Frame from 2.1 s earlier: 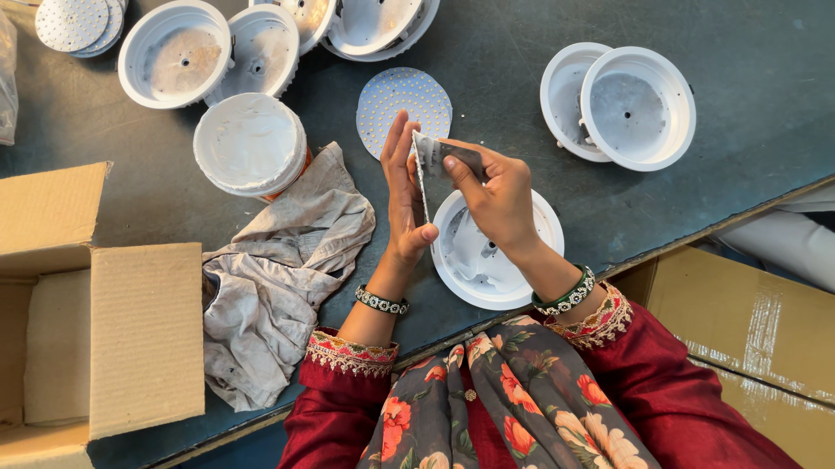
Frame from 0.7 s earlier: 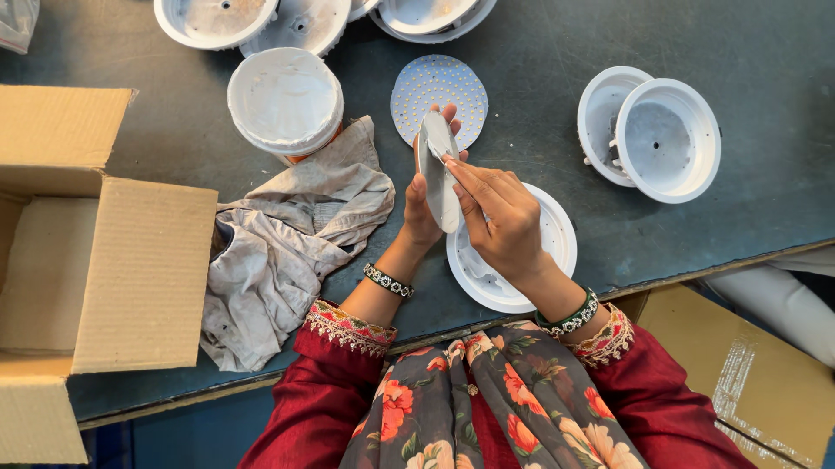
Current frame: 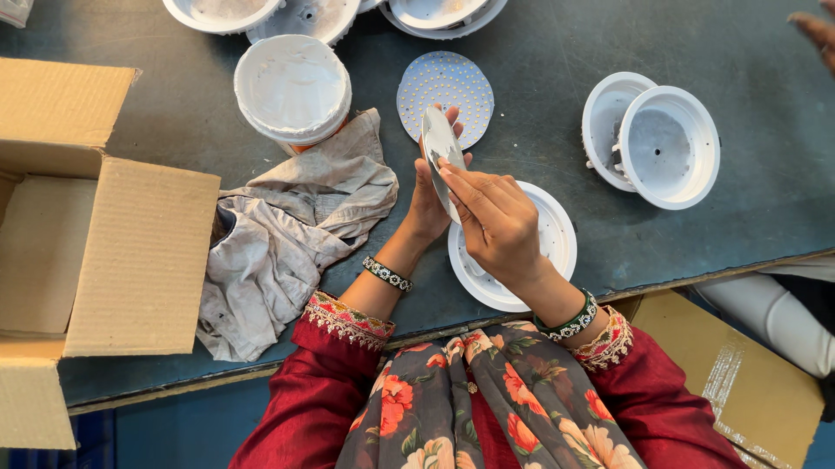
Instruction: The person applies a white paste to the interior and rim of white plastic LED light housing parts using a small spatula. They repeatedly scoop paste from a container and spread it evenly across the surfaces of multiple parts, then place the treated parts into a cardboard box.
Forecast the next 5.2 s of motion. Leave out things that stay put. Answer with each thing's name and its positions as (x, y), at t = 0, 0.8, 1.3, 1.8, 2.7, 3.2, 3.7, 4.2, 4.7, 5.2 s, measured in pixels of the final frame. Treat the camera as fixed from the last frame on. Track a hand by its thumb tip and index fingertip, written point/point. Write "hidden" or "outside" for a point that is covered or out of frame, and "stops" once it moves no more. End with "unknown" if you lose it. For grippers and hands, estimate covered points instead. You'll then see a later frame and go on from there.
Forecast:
metal spatula: (440, 163) (424, 178) (421, 185) (425, 188) (466, 169) (430, 206) (421, 159) (415, 188) (427, 216) (476, 155)
left hand: (415, 165)/(436, 107) (393, 156)/(428, 111) (388, 150)/(432, 113) (386, 144)/(443, 116) (391, 145)/(457, 112) (395, 148)/(457, 111) (397, 149)/(454, 112) (387, 147)/(444, 115) (380, 146)/(437, 113) (397, 145)/(469, 116)
right hand: (453, 193)/(446, 170) (451, 206)/(430, 190) (447, 212)/(424, 198) (452, 215)/(428, 203) (499, 189)/(483, 172) (462, 226)/(438, 209) (444, 176)/(430, 160) (448, 210)/(424, 198) (456, 238)/(433, 228) (505, 175)/(489, 160)

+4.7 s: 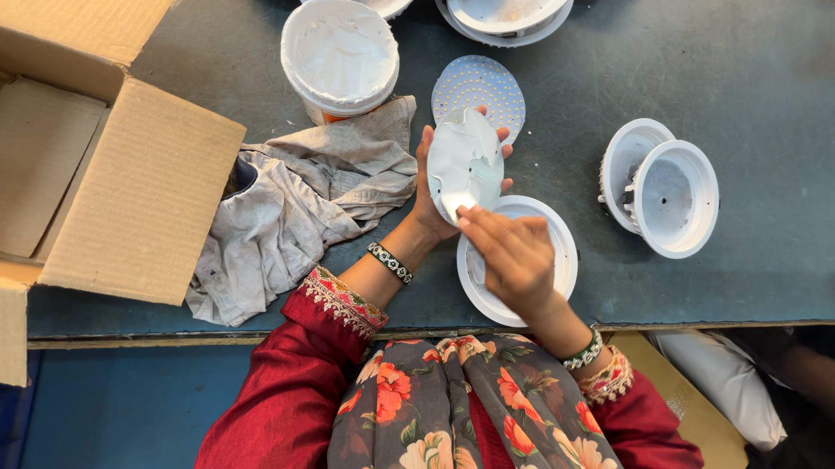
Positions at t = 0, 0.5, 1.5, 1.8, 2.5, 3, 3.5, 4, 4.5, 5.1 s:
metal spatula: (461, 207) (521, 158) (494, 181) (501, 176) (497, 189) (534, 201) (528, 215) (561, 219) (591, 220) (602, 219)
round LED board: (466, 167) (489, 176) (482, 173) (480, 174) (470, 171) (486, 178) (514, 189) (545, 208) (591, 222) (595, 212)
left hand: (422, 126)/(483, 109) (443, 130)/(517, 120) (438, 134)/(504, 116) (437, 133)/(503, 113) (418, 126)/(494, 114) (439, 140)/(500, 114) (460, 153)/(520, 119) (487, 158)/(550, 134) (541, 170)/(585, 143) (536, 153)/(588, 134)
right hand: (483, 236)/(466, 220) (543, 185)/(534, 166) (516, 206)/(508, 183) (521, 202)/(510, 180) (511, 227)/(494, 207) (555, 226)/(551, 212) (557, 245)/(547, 226) (574, 249)/(569, 230) (609, 247)/(609, 228) (623, 238)/(622, 223)

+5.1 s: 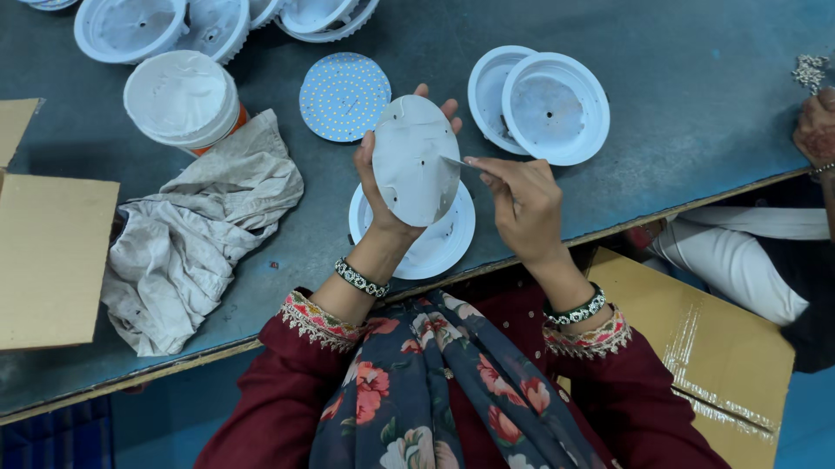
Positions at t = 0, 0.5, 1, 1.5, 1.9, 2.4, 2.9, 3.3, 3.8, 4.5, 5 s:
metal spatula: (458, 163) (471, 187) (437, 225) (447, 187) (446, 216) (473, 215) (526, 206) (536, 193) (565, 202) (711, 257) (702, 268)
round LED board: (416, 160) (417, 157) (408, 161) (420, 165) (393, 162) (390, 173) (410, 220) (410, 220) (410, 220) (626, 188) (830, 43)
white plastic light housing: (412, 219) (412, 219) (412, 219) (412, 219) (412, 219) (412, 219) (412, 219) (412, 219) (412, 219) (625, 187) (830, 39)
white plastic light housing: (556, 109) (556, 109) (556, 109) (556, 109) (556, 109) (556, 109) (556, 109) (556, 109) (556, 109) (556, 109) (589, 104)
left hand: (363, 130)/(421, 93) (366, 128)/(415, 90) (358, 135)/(401, 99) (375, 140)/(420, 100) (339, 135)/(388, 104) (363, 154)/(400, 106) (399, 218)/(389, 161) (260, 235)/(262, 218) (329, 226)/(307, 184) (568, 154)/(580, 135) (614, 163)/(616, 122)
right hand: (490, 173)/(473, 160) (501, 198)/(486, 184) (462, 237)/(449, 226) (475, 196)/(463, 183) (478, 229)/(463, 220) (504, 228)/(491, 215) (534, 212)/(536, 198) (553, 195)/(551, 185) (580, 204)/(578, 195) (722, 266)/(721, 257) (716, 275)/(719, 271)

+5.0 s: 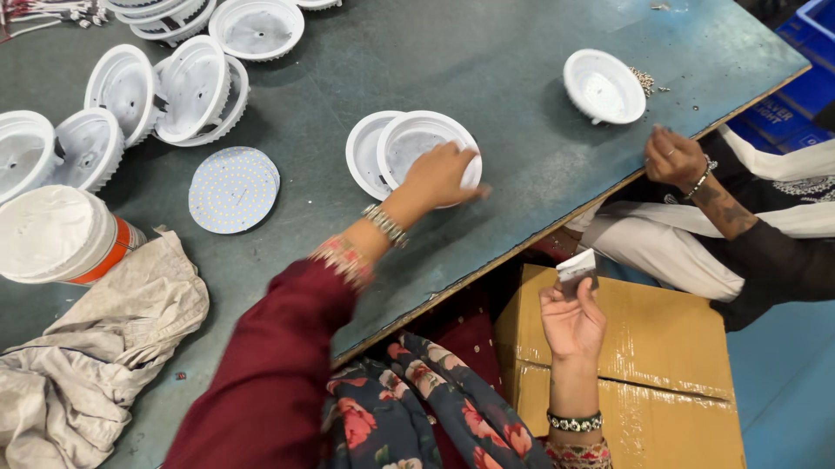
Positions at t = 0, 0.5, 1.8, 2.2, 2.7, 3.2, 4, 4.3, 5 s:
metal spatula: (577, 275) (511, 260) (293, 269) (303, 273) (232, 244) (58, 238) (77, 245) (66, 241) (132, 198)
white plastic light housing: (428, 156) (370, 215) (321, 292) (319, 289) (327, 284) (322, 285) (316, 288) (321, 287) (326, 284)
left hand: (480, 196)/(474, 158) (352, 284)/(377, 266) (286, 255)/(300, 246) (282, 254)/(296, 244) (291, 246)/(300, 238) (289, 246)/(303, 238) (286, 248)/(302, 242) (290, 247)/(305, 241) (293, 245)/(308, 240)
right hand: (588, 279)/(590, 274) (524, 265)/(527, 262) (316, 277)/(294, 274) (323, 292)/(301, 286) (268, 245)/(233, 240) (62, 218)/(51, 238) (70, 220)/(62, 241) (67, 232)/(54, 234) (130, 193)/(127, 187)

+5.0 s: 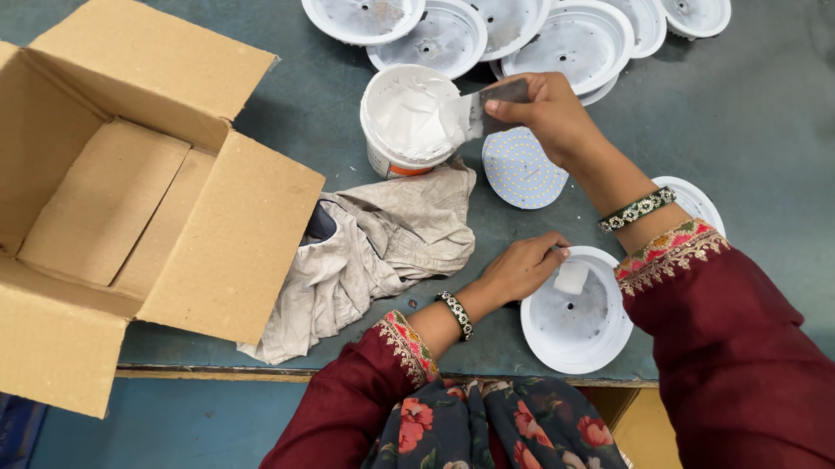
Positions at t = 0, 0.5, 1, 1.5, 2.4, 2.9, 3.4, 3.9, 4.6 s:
metal spatula: (484, 109) (641, 193) (594, 314) (596, 307) (618, 314) (604, 300) (595, 318) (636, 305) (608, 317)
white plastic light housing: (577, 309) (568, 317) (569, 314) (577, 309) (588, 303) (570, 299) (578, 293) (592, 325) (593, 321)
left hand: (564, 251)/(563, 249) (558, 269)/(555, 259) (555, 265)/(558, 260) (552, 258)/(557, 250) (527, 287)/(517, 263) (573, 254)/(561, 240) (575, 245)/(570, 229) (533, 267)/(519, 239) (585, 269)/(595, 268)
right hand: (492, 107)/(485, 96) (671, 206)/(661, 184) (615, 344)/(598, 323) (608, 327)/(596, 312) (639, 338)/(636, 319) (621, 317)/(608, 303) (611, 349)/(598, 322) (653, 322)/(649, 306) (617, 345)/(608, 324)

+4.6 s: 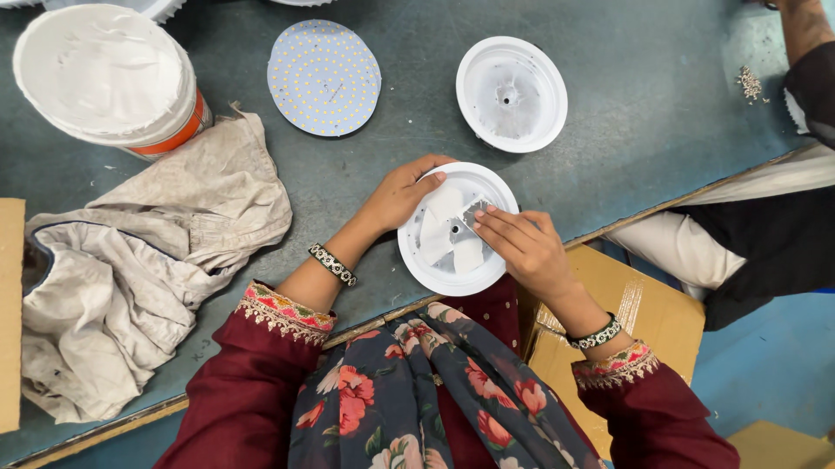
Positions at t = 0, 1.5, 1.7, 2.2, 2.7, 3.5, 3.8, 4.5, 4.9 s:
metal spatula: (478, 215) (481, 216) (459, 184) (458, 183) (478, 185) (479, 196) (474, 241) (476, 193) (477, 222)
white plastic light housing: (458, 228) (460, 213) stops
left hand: (442, 175)/(457, 168) (430, 164)/(440, 153) (428, 165)/(439, 155) (428, 165)/(437, 156) stops
right hand: (496, 239)/(478, 223) (502, 231)/(481, 216) (481, 198)/(462, 183) (482, 197)/(464, 183) (502, 198)/(483, 184) (503, 211)/(484, 197) (500, 254)/(477, 239) (499, 207)/(479, 192) (502, 234)/(479, 222)

